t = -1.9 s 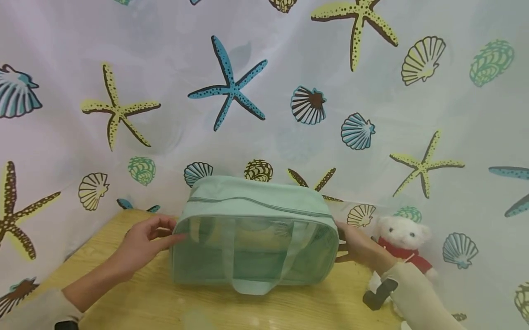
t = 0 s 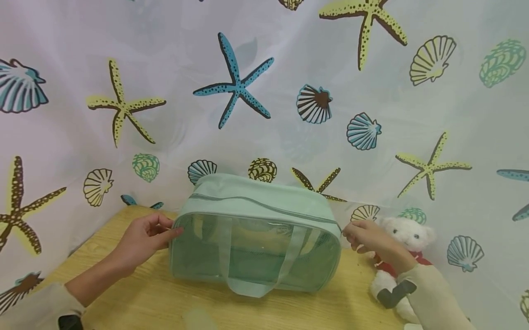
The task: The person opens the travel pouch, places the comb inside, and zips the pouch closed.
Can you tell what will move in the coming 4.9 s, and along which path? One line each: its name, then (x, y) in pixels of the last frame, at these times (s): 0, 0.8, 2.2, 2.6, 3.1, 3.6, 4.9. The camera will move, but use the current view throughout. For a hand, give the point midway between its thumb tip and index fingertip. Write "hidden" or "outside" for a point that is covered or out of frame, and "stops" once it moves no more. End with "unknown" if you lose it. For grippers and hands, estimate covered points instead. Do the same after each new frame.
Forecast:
right hand: (324, 227) (322, 220) (312, 209) (305, 209) (298, 206) (292, 204) (280, 200)

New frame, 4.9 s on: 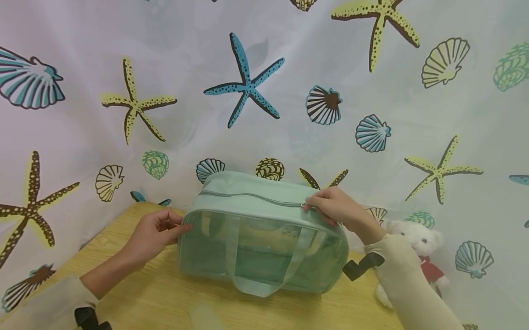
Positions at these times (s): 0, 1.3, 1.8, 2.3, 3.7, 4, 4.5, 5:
right hand: (287, 200) (273, 196) (268, 196) (259, 191) (233, 187) (227, 187) (220, 186) (210, 185)

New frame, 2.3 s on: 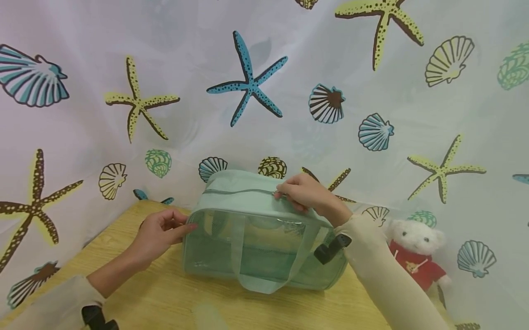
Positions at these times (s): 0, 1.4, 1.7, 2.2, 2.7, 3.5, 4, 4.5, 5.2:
left hand: (187, 219) (188, 219) (188, 219) (188, 218) (186, 217) (186, 216) (207, 192) (235, 199) (243, 197)
right hand: (262, 190) (236, 185) (230, 186) (222, 185) (213, 184) (210, 190) (217, 250) (221, 312) (263, 211)

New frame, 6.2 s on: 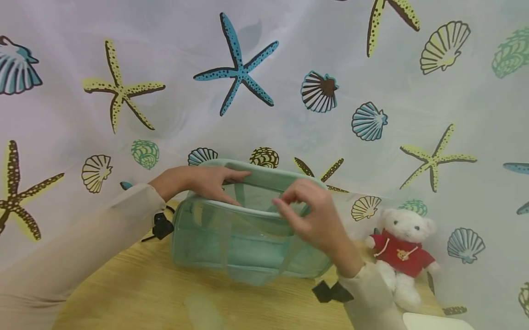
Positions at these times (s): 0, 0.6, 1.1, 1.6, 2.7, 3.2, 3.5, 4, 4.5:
pale green comb: (202, 313) (202, 313) (213, 315) (234, 303) (279, 184) (268, 195) (260, 202) (254, 220) (252, 228)

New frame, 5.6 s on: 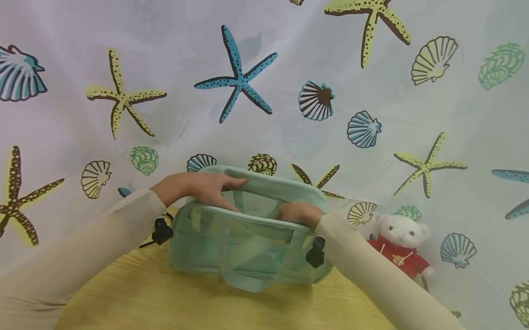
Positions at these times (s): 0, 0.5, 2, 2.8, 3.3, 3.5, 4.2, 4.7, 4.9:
left hand: (234, 193) (233, 192) (191, 187) stops

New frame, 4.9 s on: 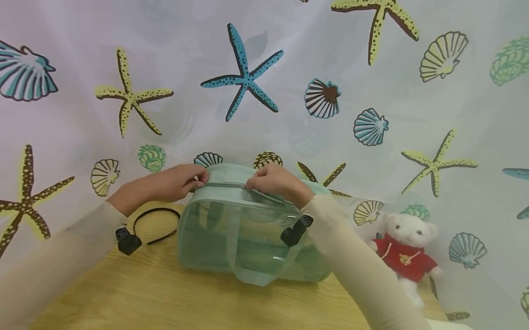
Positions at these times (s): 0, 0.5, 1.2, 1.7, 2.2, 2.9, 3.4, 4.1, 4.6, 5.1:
right hand: (240, 187) (245, 188) (261, 190) (271, 192) (280, 194) (298, 198) (308, 199) (318, 204) (326, 209) (328, 216)

